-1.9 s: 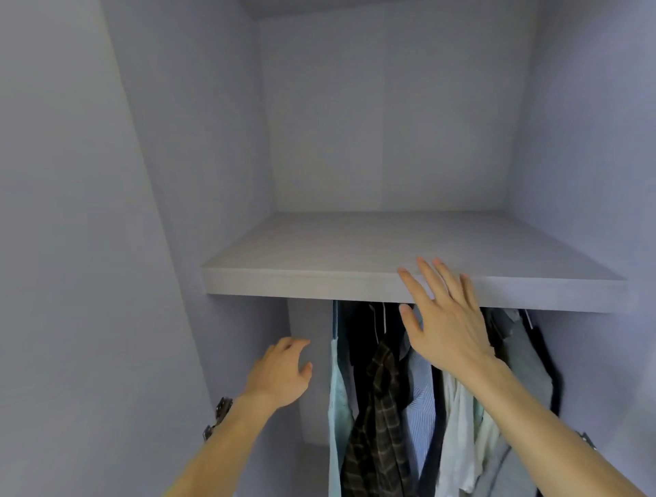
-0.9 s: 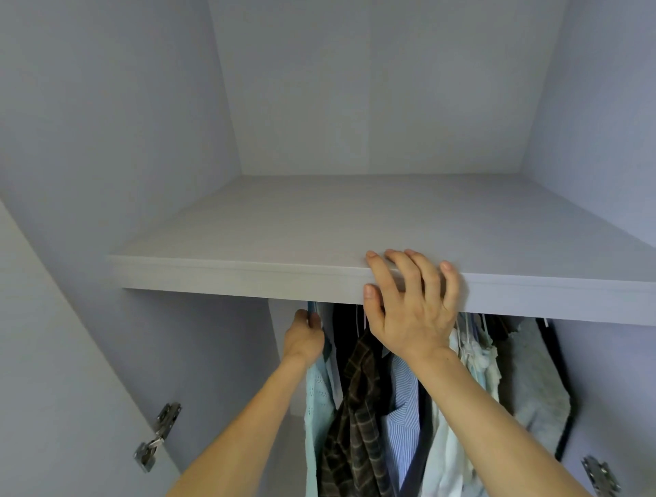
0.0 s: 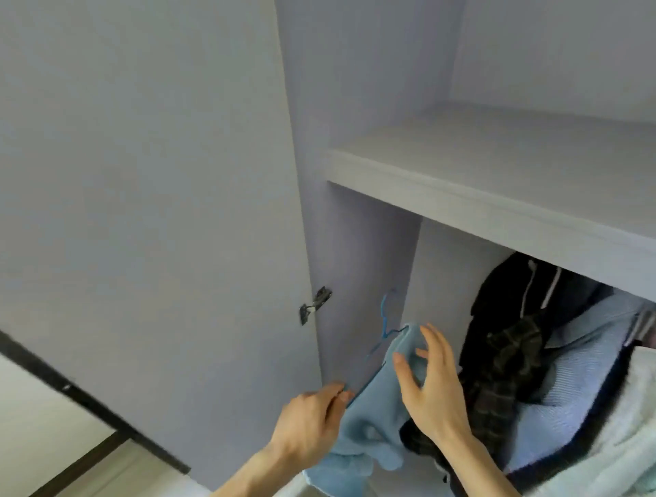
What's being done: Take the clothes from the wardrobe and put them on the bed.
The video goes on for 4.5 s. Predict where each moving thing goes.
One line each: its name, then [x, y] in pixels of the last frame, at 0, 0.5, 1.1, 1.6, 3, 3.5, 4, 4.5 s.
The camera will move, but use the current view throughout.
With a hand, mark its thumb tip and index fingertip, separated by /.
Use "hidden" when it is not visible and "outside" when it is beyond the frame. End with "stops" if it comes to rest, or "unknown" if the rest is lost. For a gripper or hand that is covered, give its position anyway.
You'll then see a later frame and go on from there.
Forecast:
light blue knit sweater on hanger: [371, 415] outside outside hidden hidden hidden hidden hidden
left hand: [343, 390]/[344, 393] outside unknown
right hand: [398, 351]/[420, 324] outside outside unknown

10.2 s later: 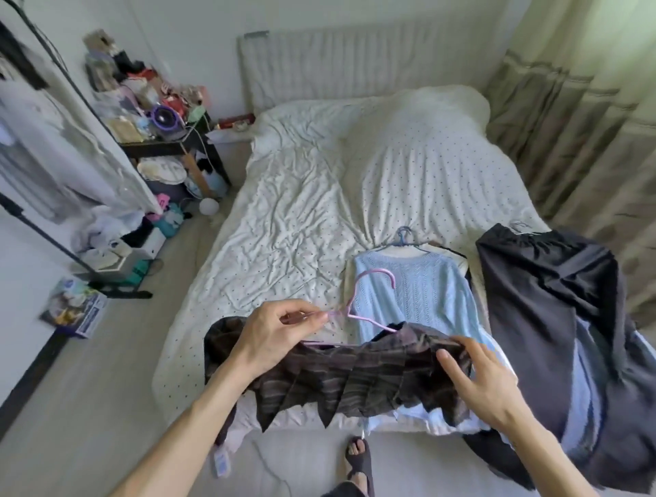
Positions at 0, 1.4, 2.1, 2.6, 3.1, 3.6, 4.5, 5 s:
brown plaid pleated skirt on hanger: [343, 374] [262, 293] [281, 294] stops
left hand: [328, 315]/[327, 319] [266, 246]/[267, 246] [279, 289]/[281, 285] [493, 293]/[510, 275] unknown
right hand: [442, 350]/[446, 343] [309, 290]/[319, 277] [333, 282]/[333, 283] [595, 373]/[613, 350] unknown

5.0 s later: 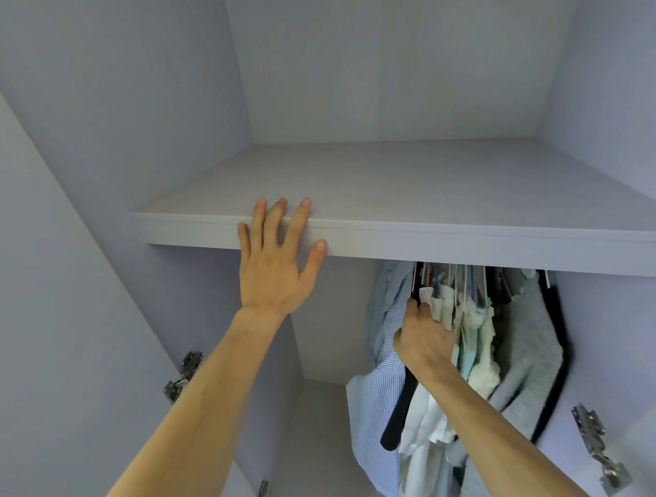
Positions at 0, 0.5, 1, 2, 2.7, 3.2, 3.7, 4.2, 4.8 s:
blue striped shirt on hanger: [379, 389] [390, 392] [386, 397] outside hidden hidden hidden hidden hidden
left hand: [317, 241]/[301, 201] [316, 242]/[299, 201] [316, 243]/[299, 202] outside unknown
right hand: [408, 330]/[413, 307] [410, 329]/[421, 318] [385, 311]/[393, 331] outside unknown

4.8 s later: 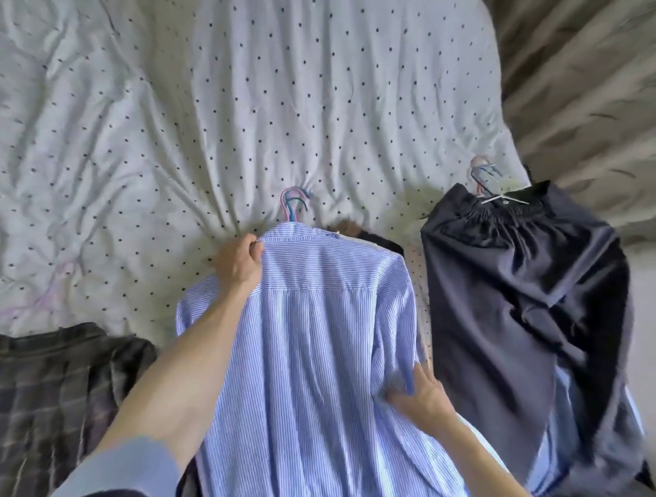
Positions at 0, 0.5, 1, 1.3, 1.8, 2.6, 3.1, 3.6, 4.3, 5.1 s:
blue striped shirt on hanger: [313, 364] [310, 379] [292, 352] [286, 343] [414, 334] stops
left hand: [255, 241]/[253, 248] [268, 260]/[253, 243] [398, 455]/[395, 405] [386, 463]/[387, 413] outside unknown
right hand: [380, 393]/[405, 382] [391, 407]/[420, 381] outside outside outside unknown

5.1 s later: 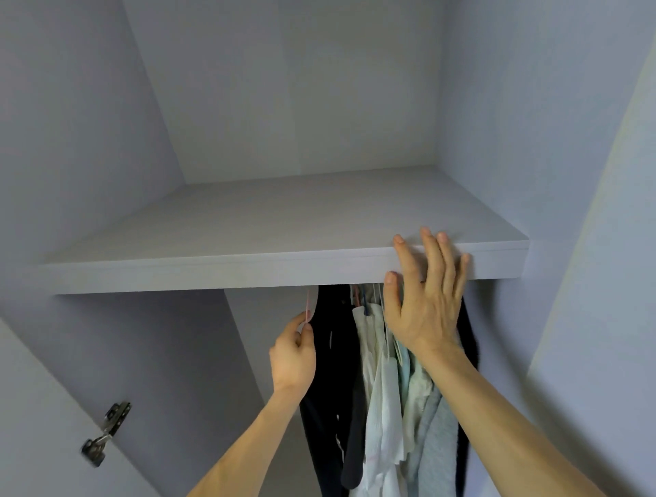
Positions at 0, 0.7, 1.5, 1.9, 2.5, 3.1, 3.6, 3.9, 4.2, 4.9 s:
black top on hanger: [326, 395] outside hidden hidden hidden hidden hidden hidden hidden hidden
left hand: [303, 326]/[309, 310] outside unknown
right hand: [397, 270]/[405, 236] outside unknown

